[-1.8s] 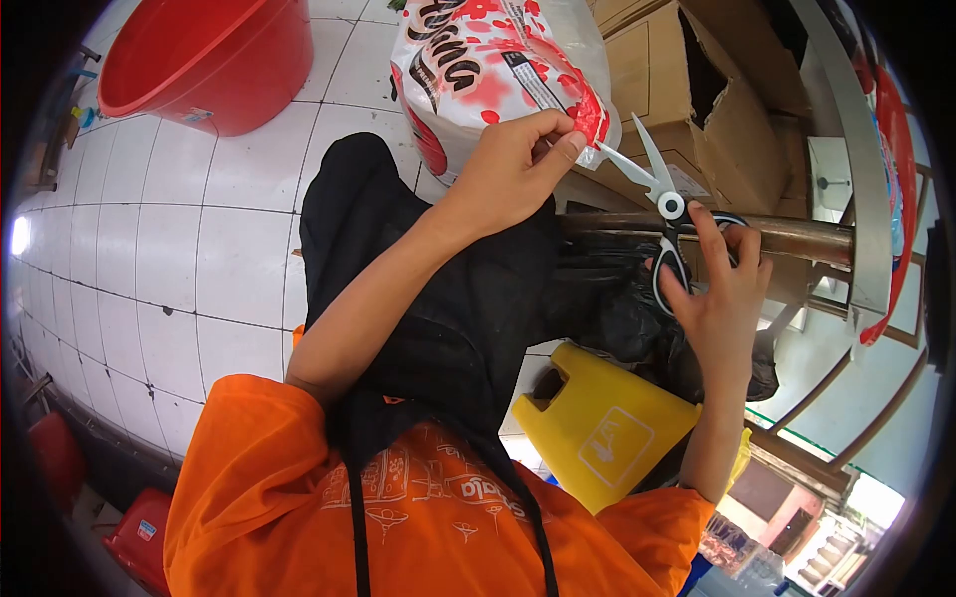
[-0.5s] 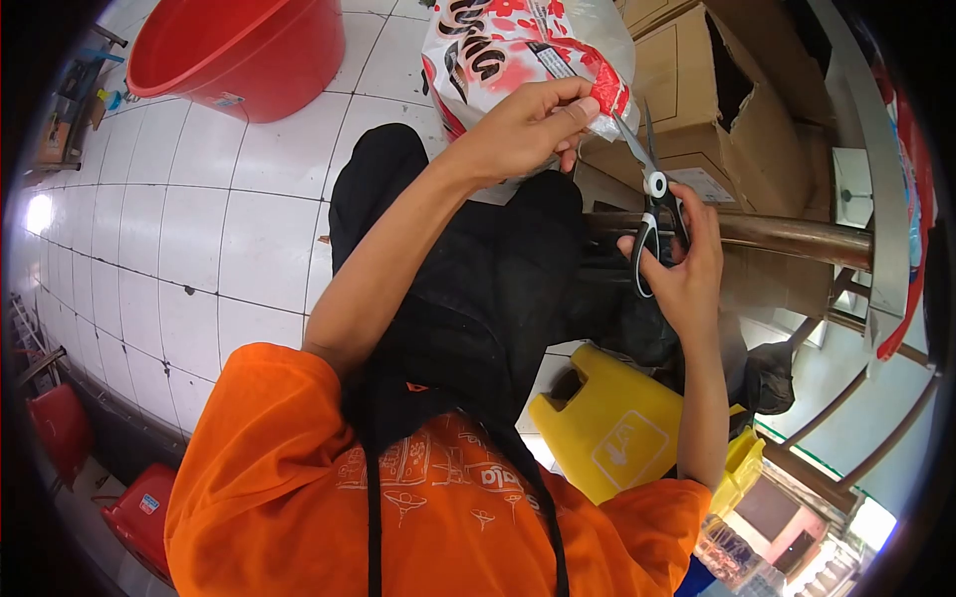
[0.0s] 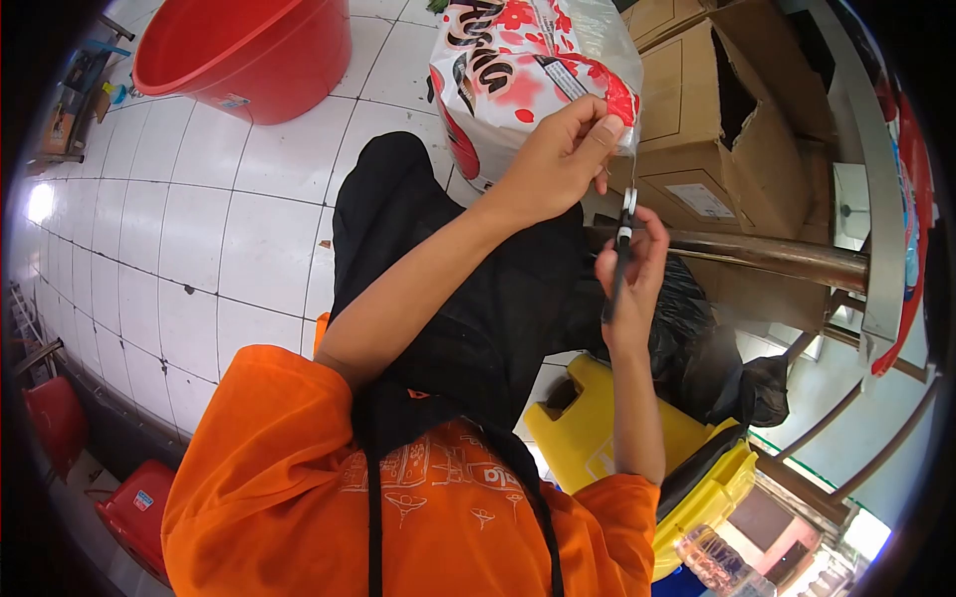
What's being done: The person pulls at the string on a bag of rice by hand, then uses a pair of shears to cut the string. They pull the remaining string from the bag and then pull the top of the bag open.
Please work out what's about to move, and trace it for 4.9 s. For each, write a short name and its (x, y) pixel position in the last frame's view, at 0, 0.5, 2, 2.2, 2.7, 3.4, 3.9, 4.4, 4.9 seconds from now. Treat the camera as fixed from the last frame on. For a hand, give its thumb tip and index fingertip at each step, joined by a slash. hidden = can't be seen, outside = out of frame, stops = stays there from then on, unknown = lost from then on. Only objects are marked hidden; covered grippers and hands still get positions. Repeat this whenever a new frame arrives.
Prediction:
black and white shears: (627, 216) (629, 184) (714, 182) (714, 184) (712, 190) (709, 196) (702, 207) (675, 219) (660, 191)
thin white string: hidden hidden hidden hidden hidden (616, 187) (597, 181) hidden hidden
left hand: (622, 118)/(626, 136) (592, 107)/(585, 135) (633, 185)/(633, 157) (630, 182)/(624, 164) (617, 163)/(610, 141) (599, 194)/(586, 181) (517, 219)/(509, 202) (608, 205)/(606, 191) (604, 205)/(605, 183)
right hand: (591, 250)/(632, 205) (580, 216)/(645, 178) (656, 173)/(700, 165) (654, 174)/(699, 167) (655, 177)/(704, 174) (649, 181)/(695, 178) (643, 186)/(693, 183) (631, 209)/(675, 197) (623, 190)/(659, 164)

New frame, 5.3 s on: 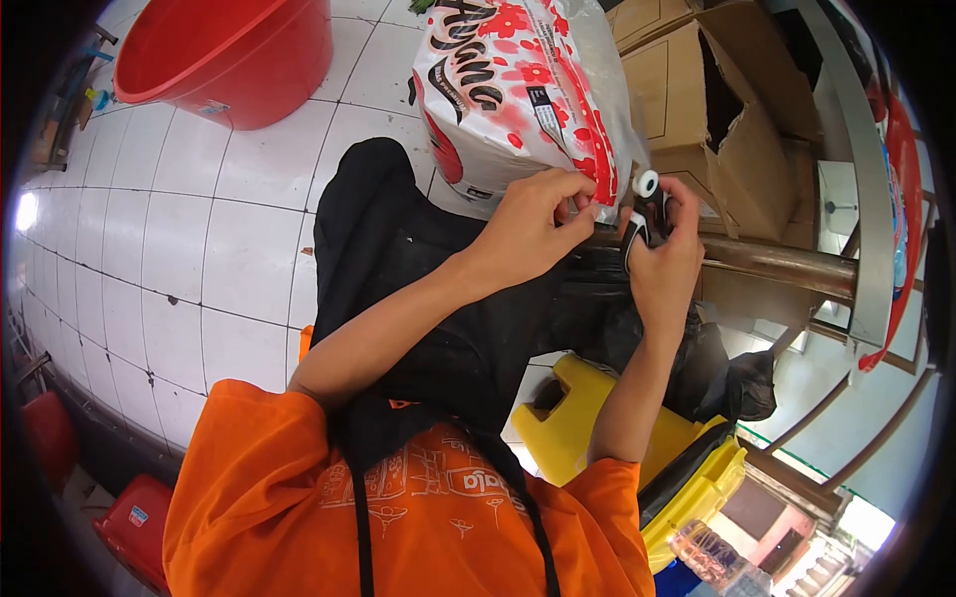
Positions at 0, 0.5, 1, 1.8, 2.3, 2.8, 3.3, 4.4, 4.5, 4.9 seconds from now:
black and white shears: (644, 194) (654, 254) (631, 232) (602, 226) (632, 220) (601, 239) (623, 227) (660, 193) (643, 182) (663, 160)
white rice bag with red flowers: (518, 97) (520, 93) (520, 94) (513, 76) (513, 76) (513, 81) (512, 77) (507, 81) stops
thin white string: hidden hidden hidden hidden hidden hidden hidden (538, 215) (547, 216) (585, 202)
left hand: (591, 209)/(587, 193) (579, 183)/(590, 177) (569, 168)/(582, 168) (584, 153)/(585, 150) (588, 158)/(582, 155) (601, 169)/(592, 165) (595, 167)/(584, 163) (564, 185)/(557, 164) (570, 187)/(562, 157) (570, 192)/(565, 153)
right hand: (631, 207)/(662, 179) (641, 280)/(676, 250) (615, 260)/(649, 224) (564, 249)/(587, 220) (590, 248)/(644, 215) (636, 279)/(579, 237) (574, 239)/(634, 220) (603, 204)/(658, 184) (587, 188)/(641, 167) (610, 161)/(655, 150)

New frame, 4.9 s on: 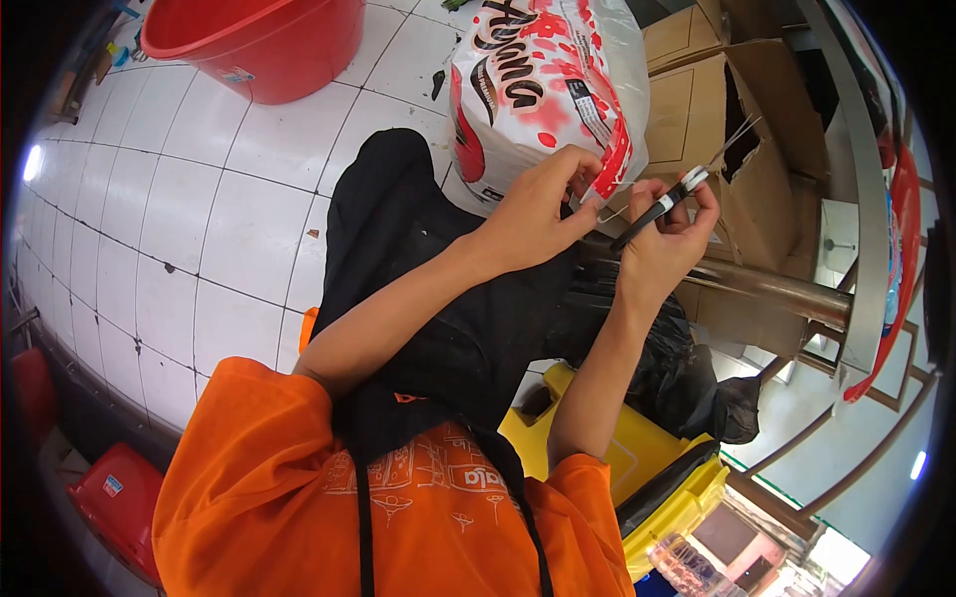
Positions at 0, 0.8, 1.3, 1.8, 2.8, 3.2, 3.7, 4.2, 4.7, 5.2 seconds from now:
black and white shears: (687, 185) (676, 206) (712, 192) (706, 203) (683, 211) (680, 218) (704, 211) (701, 253) (671, 209) (833, 312)
white rice bag with red flowers: (547, 90) (546, 87) (551, 86) (556, 90) (574, 75) (575, 76) (570, 86) stops
thin white string: (611, 215) (620, 205) (636, 182) (635, 203) hidden hidden (642, 193) (639, 195) (636, 198) hidden
left hand: (598, 204)/(598, 167) (609, 197)/(606, 166) (620, 187)/(616, 168) (608, 258)/(600, 248) (617, 178)/(625, 169) (628, 195)/(636, 179) (617, 174)/(616, 165) (629, 204)/(627, 175) (618, 212)/(623, 196) (618, 210)/(634, 189)
right hand: (639, 180)/(680, 175) (627, 210)/(666, 192) (650, 184)/(688, 172) (648, 198)/(692, 187) (629, 193)/(673, 186) (629, 199)/(676, 195) (649, 201)/(680, 190) (642, 234)/(693, 227) (639, 198)/(679, 185) (776, 268)/(820, 261)

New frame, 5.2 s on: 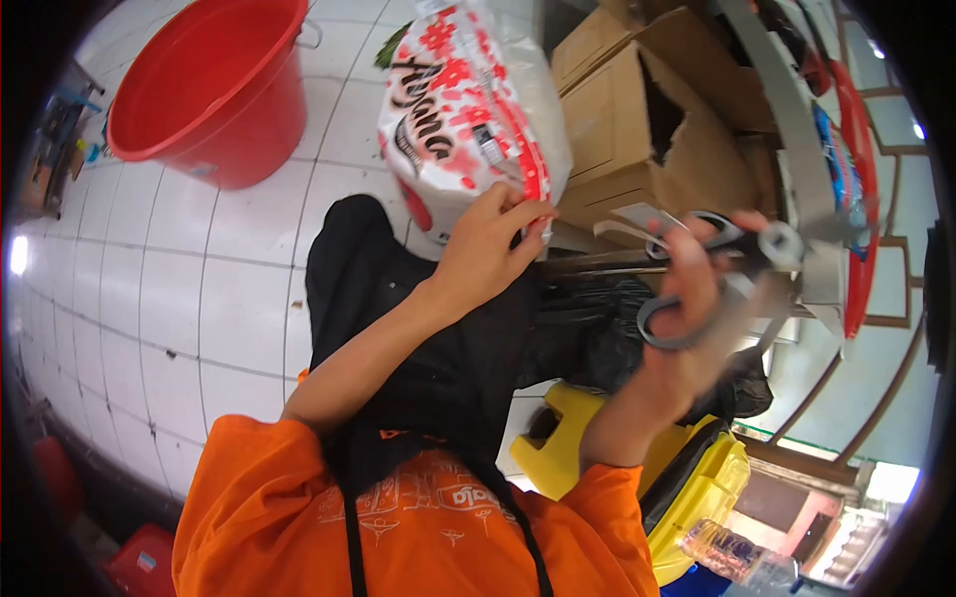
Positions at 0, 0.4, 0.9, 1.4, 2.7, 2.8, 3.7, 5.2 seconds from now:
black and white shears: (762, 257) (889, 243) hidden hidden hidden hidden hidden hidden
left hand: (539, 227)/(548, 203) (548, 224)/(552, 207) (555, 234)/(534, 198) (543, 231)/(539, 201) (542, 221)/(547, 199) (545, 217)/(549, 205) (529, 204)/(536, 202) (553, 191)/(551, 205)
right hand: (680, 235)/(734, 211) (887, 229)/(905, 208) (915, 268)/(923, 247) (555, 212)/(559, 192) (576, 190)/(574, 189) (575, 190)/(573, 188) (546, 245)/(578, 206) (568, 201)/(565, 195)

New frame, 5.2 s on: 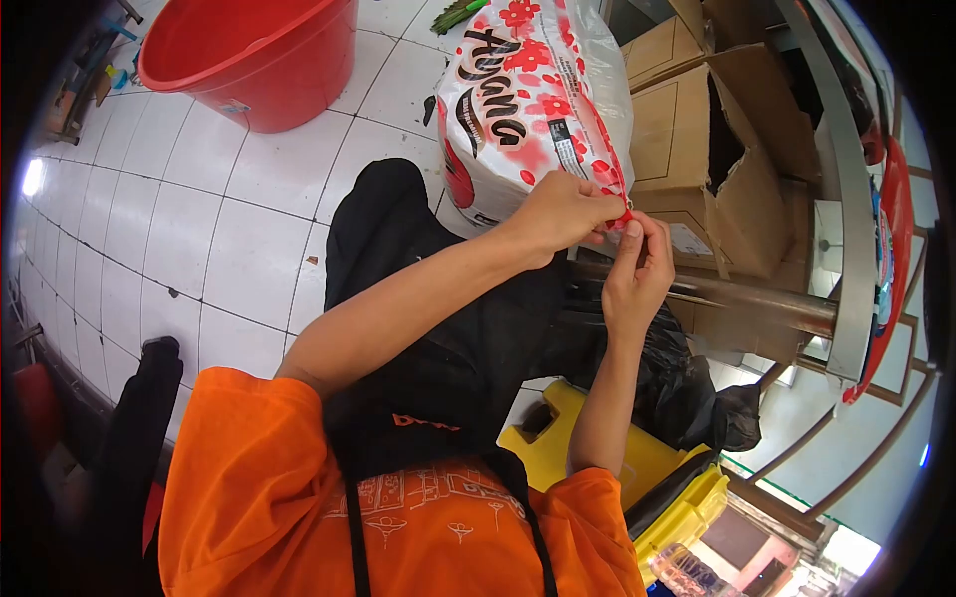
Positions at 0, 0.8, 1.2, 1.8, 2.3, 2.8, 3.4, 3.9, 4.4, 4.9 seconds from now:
thin white string: (629, 213) (623, 201) (641, 163) (532, 230) (373, 209) (380, 242) outside outside outside outside
left hand: (620, 205)/(613, 218) (613, 197)/(614, 207) (574, 210)/(580, 220) (451, 308)/(443, 318) (264, 395)/(252, 390) (289, 264)/(272, 247) (533, 11)/(523, 35) (378, 26)/(369, 62) outside (436, 30)/(417, 54)
right hand: (633, 219)/(629, 212) (636, 205)/(634, 200) (673, 164)/(672, 165) outside unknown

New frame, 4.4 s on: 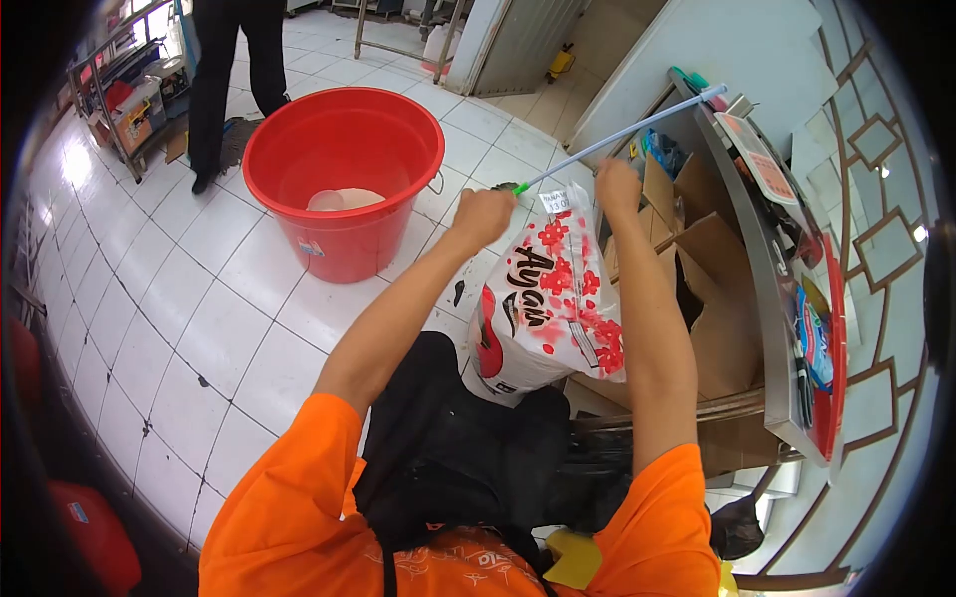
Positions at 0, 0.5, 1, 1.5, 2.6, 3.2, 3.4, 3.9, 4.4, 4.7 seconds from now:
white rice bag with red flowers: (547, 301) (547, 301) (547, 301) (547, 301) (547, 301) (558, 303) stops
thin white string: (560, 176) (537, 209) (491, 239) hidden hidden hidden hidden hidden hidden hidden
left hand: (512, 197)/(505, 202) (494, 240)/(478, 255) (365, 301)/(361, 312) (438, 285)/(456, 294) (267, 346)/(254, 316) (601, 239)/(590, 255) (592, 229)/(583, 247) (579, 256)/(572, 250) (527, 244)/(535, 250) (491, 248)/(504, 256)
right hand: (600, 161)/(602, 171) (590, 175)/(603, 191) (682, 137)/(687, 142) (523, 222)/(519, 208) (536, 352)/(540, 338) (598, 241)/(607, 251) (605, 234)/(617, 252) (661, 240)/(669, 244) (614, 326)/(620, 313) (604, 302)/(622, 279)

